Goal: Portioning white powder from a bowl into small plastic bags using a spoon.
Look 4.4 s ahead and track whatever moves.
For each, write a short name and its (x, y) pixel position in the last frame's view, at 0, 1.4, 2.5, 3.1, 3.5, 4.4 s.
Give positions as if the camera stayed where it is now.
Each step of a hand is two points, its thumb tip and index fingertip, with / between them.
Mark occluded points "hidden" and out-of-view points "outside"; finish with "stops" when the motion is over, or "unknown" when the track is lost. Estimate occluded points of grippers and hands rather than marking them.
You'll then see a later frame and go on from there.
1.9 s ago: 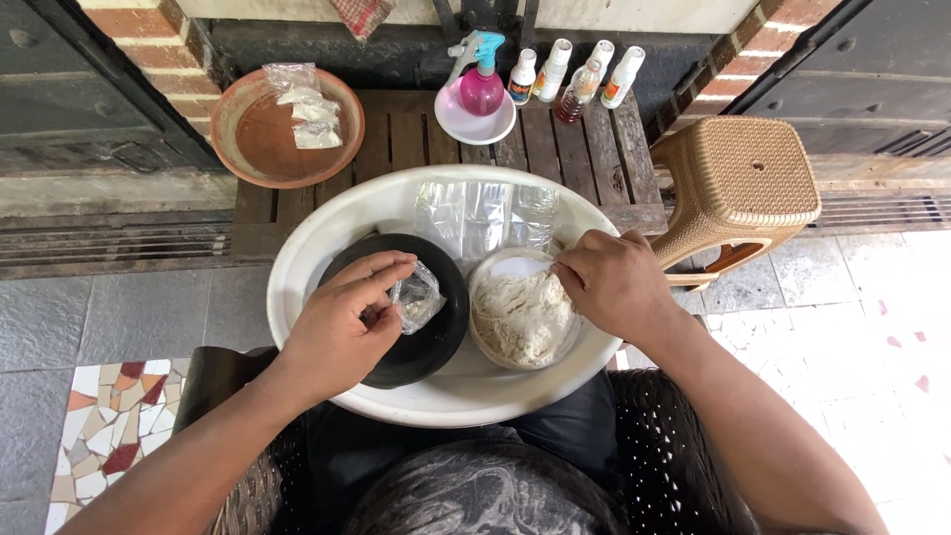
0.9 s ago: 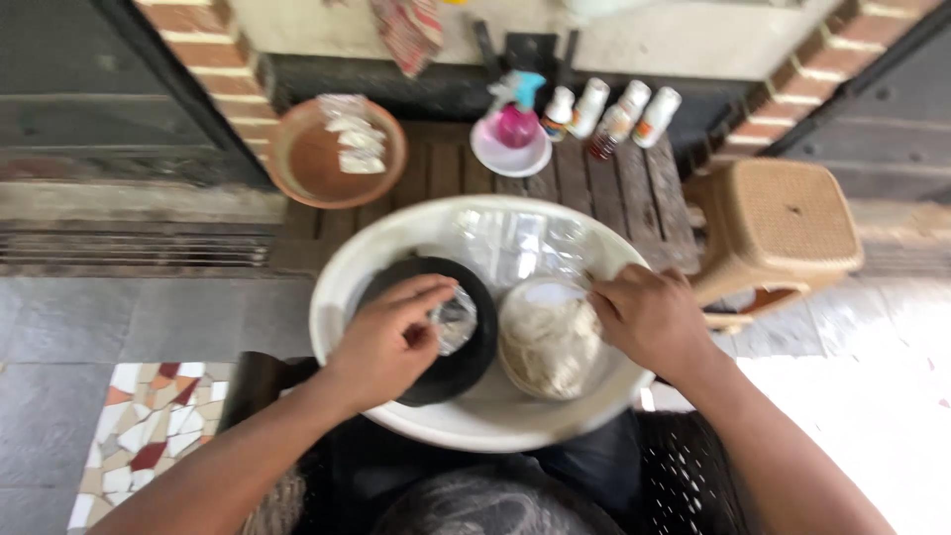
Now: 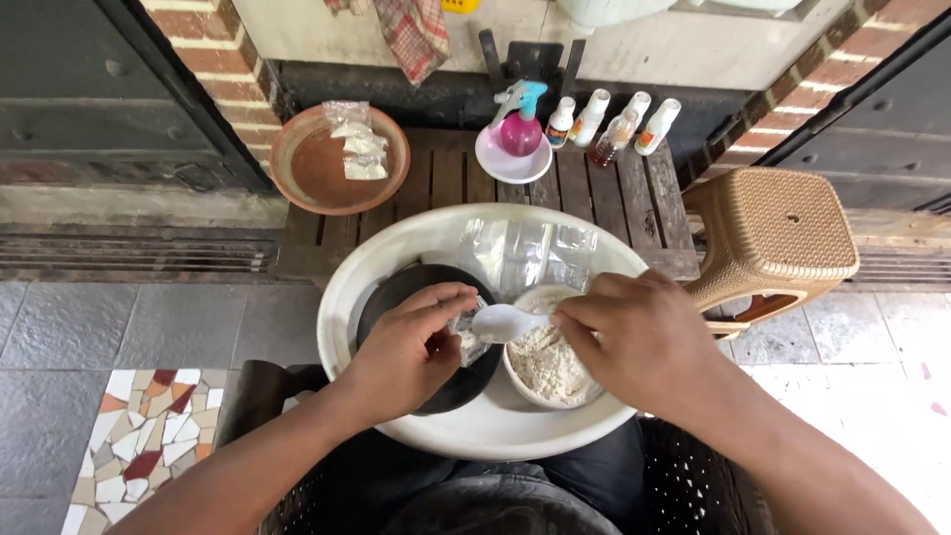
white plastic spoon: (529, 321) (589, 304) (586, 308) (583, 310) (583, 309) (590, 298)
left hand: (453, 339)/(479, 301) (437, 331)/(461, 296) stops
right hand: (568, 322)/(561, 322) (610, 314)/(610, 314) (606, 313)/(602, 311) (599, 314)/(598, 313) (598, 312)/(602, 312) (610, 306)/(610, 304)

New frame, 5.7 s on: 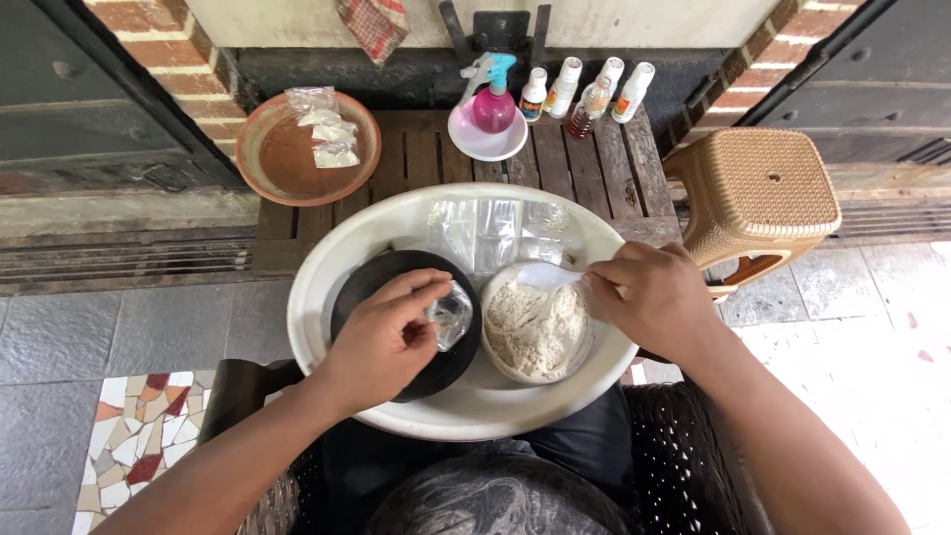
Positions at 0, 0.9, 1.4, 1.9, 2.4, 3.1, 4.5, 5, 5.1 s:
white plastic spoon: (569, 276) (479, 311) (553, 276) (561, 272) (565, 274) (559, 279) (477, 309) (567, 288) (562, 292)
left hand: (430, 329)/(453, 289) (436, 327)/(458, 283) (411, 317)/(434, 278) (423, 324)/(446, 283) (433, 327)/(455, 286) (434, 326)/(454, 291) (432, 329)/(453, 291) (413, 320)/(441, 280) (412, 318)/(442, 279)
right hand: (595, 278)/(593, 279) (538, 324)/(507, 308) (568, 273)/(569, 273) (582, 274)/(582, 269) (587, 278)/(585, 279) (580, 282)/(579, 280) (514, 321)/(503, 321) (589, 293)/(582, 287) (582, 293)/(579, 281)

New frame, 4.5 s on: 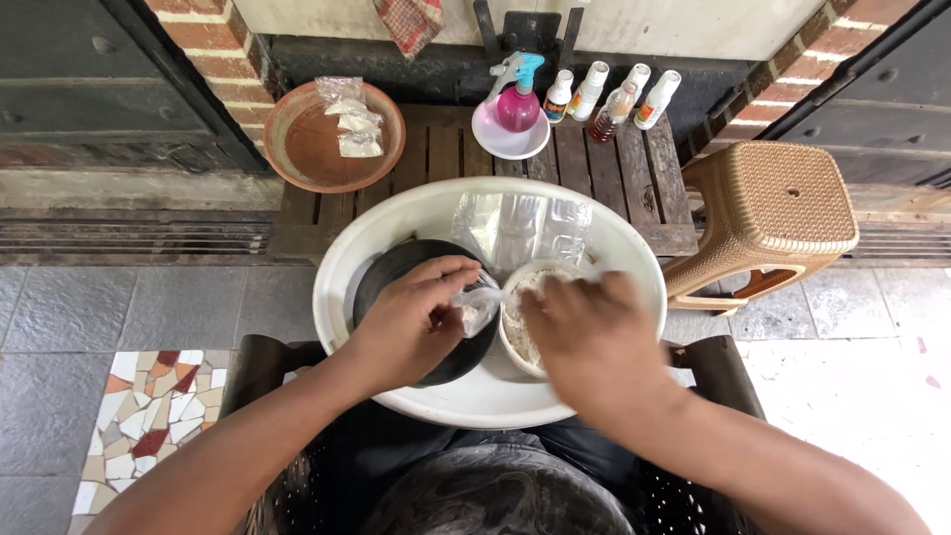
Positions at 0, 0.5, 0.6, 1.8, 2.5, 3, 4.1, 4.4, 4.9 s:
white plastic spoon: (504, 296) (588, 283) (583, 285) (592, 289) stops
small clear plastic bag: (475, 308) (463, 294) (465, 293) (428, 277) (447, 258) (451, 277) (449, 295) (442, 299) (441, 292)
left hand: (456, 315)/(477, 279) (439, 304)/(468, 267) (438, 302)/(469, 265) (435, 284)/(438, 271) (436, 287)/(436, 277) (440, 283)/(449, 270) (428, 304)/(428, 286) (429, 296)/(428, 285) (413, 276)/(403, 270)
right hand: (540, 310)/(527, 310) (609, 290)/(601, 284) (602, 289)/(599, 277) (446, 305)/(451, 303) (453, 276)/(454, 281) (448, 292)/(451, 280) (457, 305)/(452, 259) (462, 303)/(457, 292) (474, 279)/(475, 265)

